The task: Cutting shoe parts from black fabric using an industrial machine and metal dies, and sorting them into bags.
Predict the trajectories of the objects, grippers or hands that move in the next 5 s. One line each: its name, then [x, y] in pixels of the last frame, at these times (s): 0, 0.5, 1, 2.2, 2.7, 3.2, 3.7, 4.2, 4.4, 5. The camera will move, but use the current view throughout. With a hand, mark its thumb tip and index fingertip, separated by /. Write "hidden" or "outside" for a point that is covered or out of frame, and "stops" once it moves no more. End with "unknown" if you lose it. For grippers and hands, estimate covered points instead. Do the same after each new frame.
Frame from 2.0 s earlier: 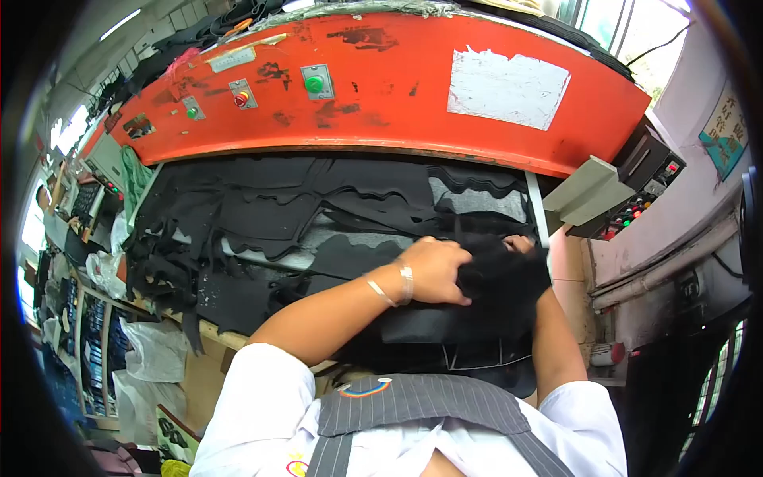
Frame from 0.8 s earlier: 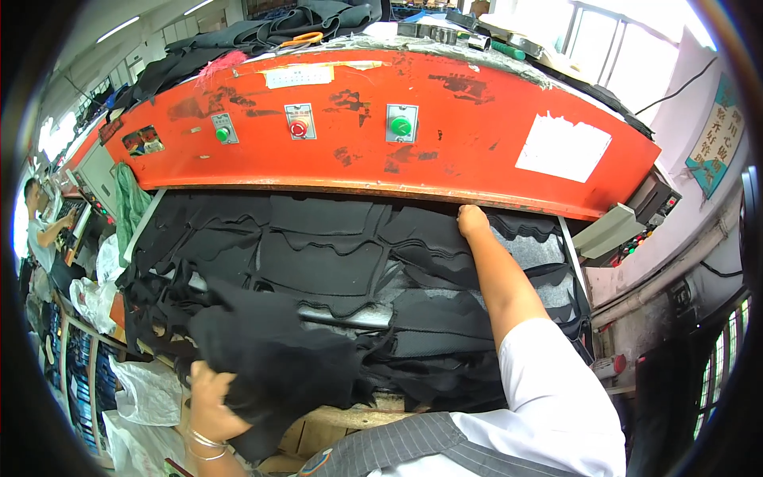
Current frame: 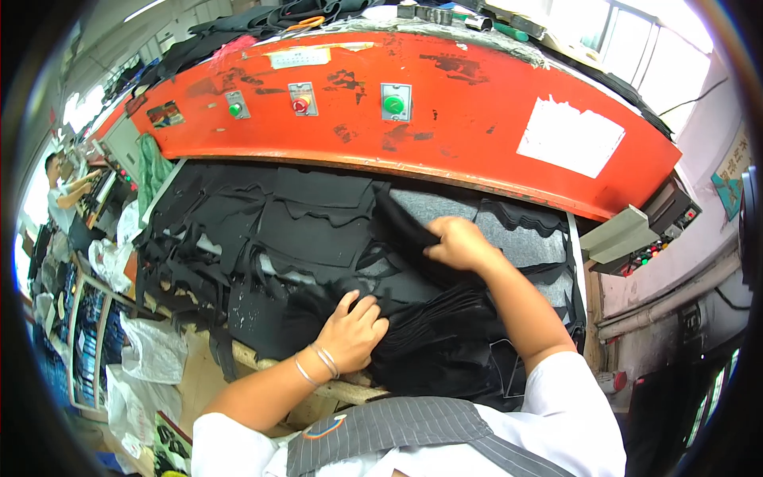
stack of cut black fabric pieces: [423, 340] [427, 356] [198, 384] outside outside hidden hidden hidden hidden hidden
stack of cut black fabric pieces: [322, 188] [322, 188] [322, 188] [322, 188] [322, 188] [322, 188] [322, 188] [322, 188] [305, 174] [305, 171]
left hand: [368, 343]/[376, 328] [388, 349]/[395, 339] [229, 419]/[199, 396] outside unknown
right hand: [430, 253]/[431, 238] [424, 309]/[403, 301] [460, 292]/[450, 271] outside/[196, 476] [169, 476]/[166, 470] [181, 317]/[186, 309] [307, 178]/[324, 172] [305, 168]/[329, 164] [329, 162]/[336, 167] [330, 162]/[338, 164]

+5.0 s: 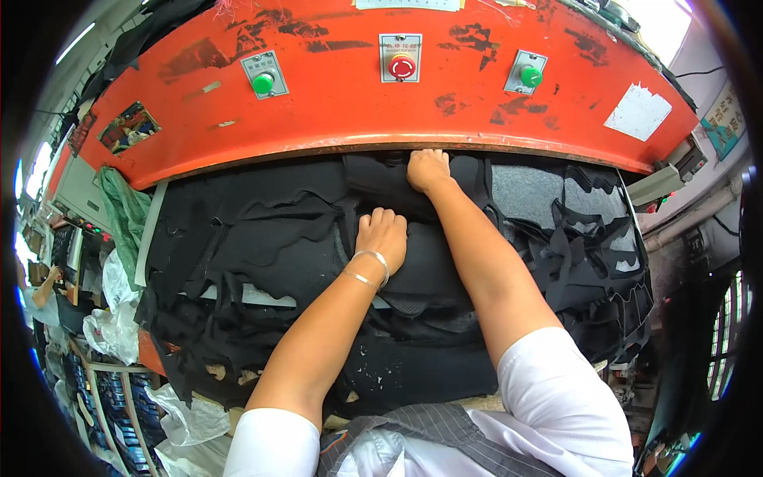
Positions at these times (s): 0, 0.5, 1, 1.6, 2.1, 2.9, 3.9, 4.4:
stack of cut black fabric pieces: [423, 262] [456, 283] [453, 356] [281, 391] [167, 335] [202, 269] [203, 270] [193, 329]
stack of cut black fabric pieces: [399, 181] [410, 196] [656, 254] [302, 340] hidden hidden hidden hidden
stack of cut black fabric pieces: [280, 248] [280, 248] [280, 248] [280, 248] [280, 248] [269, 259] [259, 256] [312, 261]
left hand: [399, 236]/[396, 232] [427, 299]/[412, 273] [413, 350]/[415, 345] [249, 388]/[249, 381] [156, 371]/[113, 311] [173, 271]/[187, 246] [175, 284]/[179, 250] [175, 341]/[160, 316]
right hand: [413, 161]/[418, 161] [420, 209]/[432, 168] [663, 240]/[668, 234] [242, 343]/[253, 326] [272, 269]/[296, 236] [270, 257]/[296, 224] [255, 243]/[281, 224] [342, 290]/[363, 269]

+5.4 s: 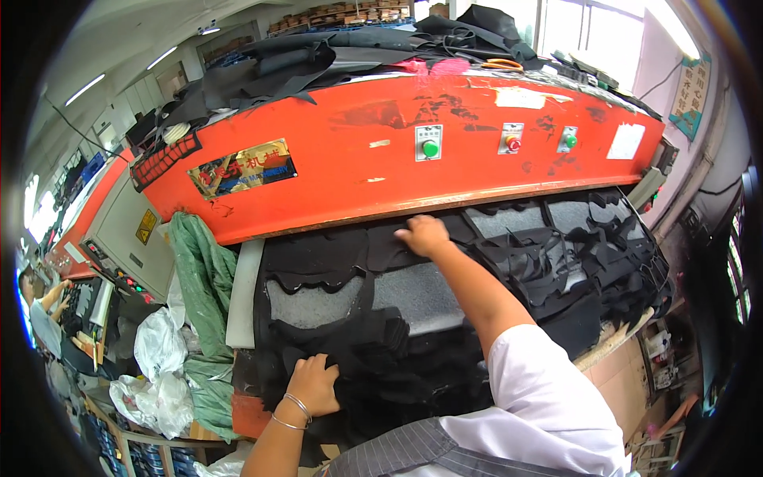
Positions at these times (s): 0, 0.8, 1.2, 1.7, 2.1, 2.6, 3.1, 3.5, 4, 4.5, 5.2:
stack of cut black fabric pieces: [370, 355] [374, 360] [379, 359] [383, 381] [386, 371] [340, 349] [329, 340] [331, 341] [351, 356] [384, 373] [270, 475]
stack of cut black fabric pieces: [411, 242] [415, 240] [421, 243] [322, 328] hidden hidden hidden hidden hidden hidden hidden
stack of cut black fabric pieces: [314, 259] [314, 259] [314, 259] [314, 259] [314, 259] [314, 259] [322, 257] [321, 256] [324, 261] [295, 308] hidden
left hand: [336, 393]/[335, 374] [338, 394]/[337, 375] [340, 395]/[343, 377] [347, 401]/[349, 397] [342, 398]/[344, 380] [343, 393]/[351, 374] [344, 397]/[353, 377] [343, 391]/[353, 375] [353, 402]/[357, 378] [358, 407]/[356, 401] outside/[309, 476]
right hand: [397, 234]/[412, 228] [441, 217]/[457, 219] [439, 236]/[451, 226] [366, 365]/[341, 349] [362, 354]/[346, 350] [349, 233]/[361, 232] [369, 232]/[373, 233] [367, 231]/[372, 231] [356, 233]/[365, 233] [349, 324]/[328, 319] [361, 388]/[342, 377]

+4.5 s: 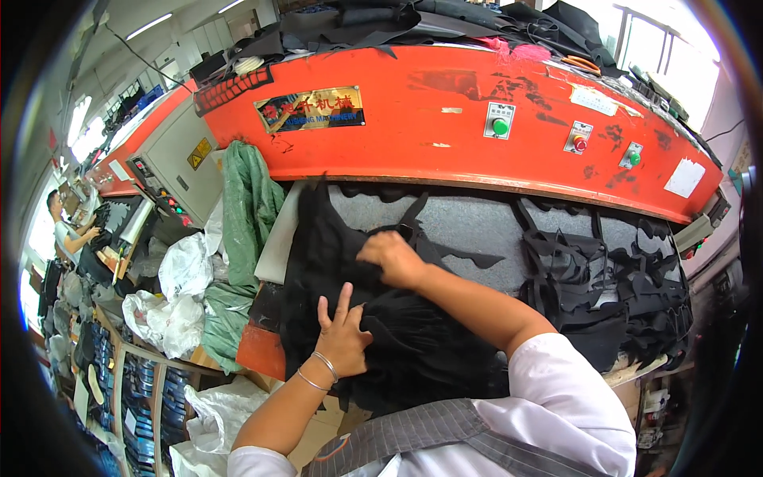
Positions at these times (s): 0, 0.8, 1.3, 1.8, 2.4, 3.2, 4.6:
stack of cut black fabric pieces: [399, 328] [251, 401] outside outside outside hidden hidden
left hand: [363, 355]/[363, 349] [301, 422]/[290, 413] outside outside outside outside outside/[291, 468]
right hand: [381, 271]/[362, 260] [374, 334]/[358, 319] outside/[302, 476] unknown

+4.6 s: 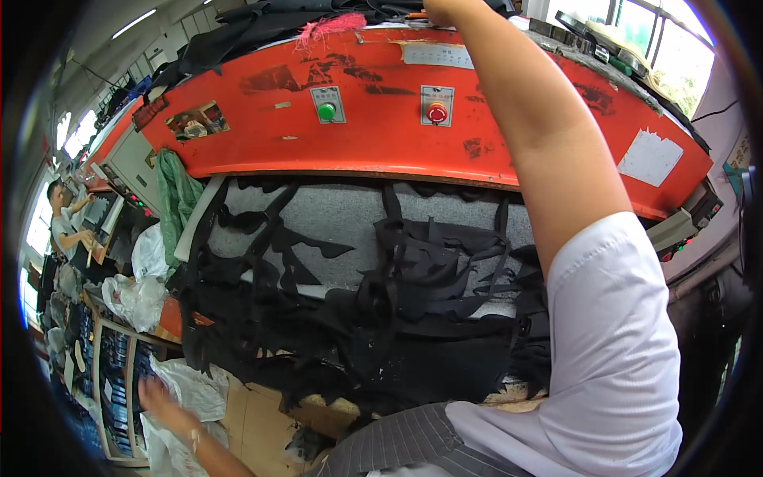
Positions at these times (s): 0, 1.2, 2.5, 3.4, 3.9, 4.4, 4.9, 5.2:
orange-handled scissors: [417, 16] [429, 217] [487, 328] [511, 237] [584, 275] [624, 312] [653, 301] [651, 314]
tangle of black fabric scraps: [370, 316] [365, 297] [479, 303] [490, 323] [522, 314] [582, 318] [568, 313] [579, 311]
left hand: [142, 401]/[134, 392] [362, 215]/[370, 229] [447, 229]/[439, 215] [483, 247]/[470, 253] [501, 315]/[493, 295] [611, 258]/[603, 257] [628, 247]/[623, 253] [637, 240]/[626, 244]
right hand: [423, 17]/[424, 11] [406, 218]/[440, 233] [487, 352]/[508, 334] [497, 242]/[520, 254] [574, 291]/[585, 283] [631, 333]/[633, 314] [650, 304]/[652, 303] [654, 329]/[653, 322]

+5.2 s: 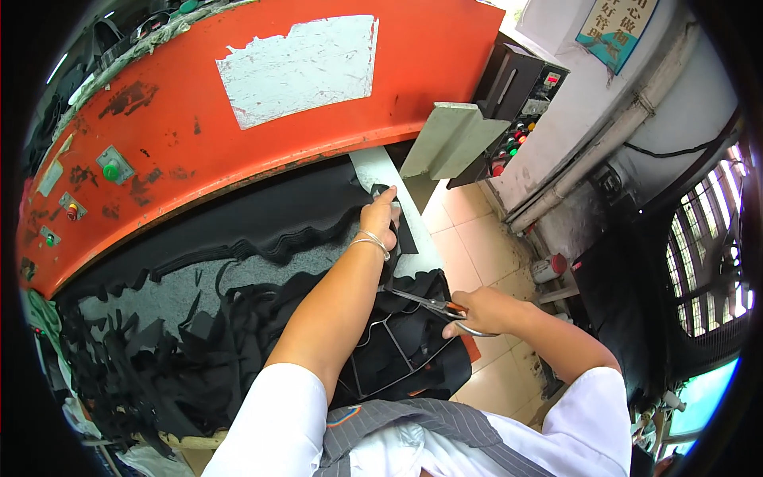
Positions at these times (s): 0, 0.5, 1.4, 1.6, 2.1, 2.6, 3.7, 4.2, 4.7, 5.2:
orange-handled scissors: [441, 308] [461, 254] [421, 353] [421, 368] [534, 328] [297, 252] [180, 342] [85, 309] [81, 311] [73, 315]
metal cutting die: [399, 346] [399, 346] [399, 346] [370, 358] [404, 306] [274, 235] [290, 241] stops
tangle of black fabric scraps: [262, 346] [254, 348] [262, 351] [251, 357] [274, 377] [212, 395] [148, 392] [115, 395] [102, 374] [108, 370]
left hand: [392, 190]/[387, 197] [369, 252]/[372, 260] [373, 278]/[363, 265] [370, 277]/[366, 263] [277, 376]/[278, 357] [122, 420]/[120, 416] [74, 380]/[73, 375] [62, 344]/[63, 341] [78, 314]/[80, 316] [85, 322]/[83, 316]
right hand: [442, 339]/[462, 311] [455, 270]/[462, 262] [435, 353]/[431, 338] [433, 364]/[432, 357] [492, 357]/[502, 322] [316, 262]/[311, 243] [167, 352]/[199, 345] [79, 320]/[97, 309] [71, 316]/[99, 320] [68, 323]/[85, 323]

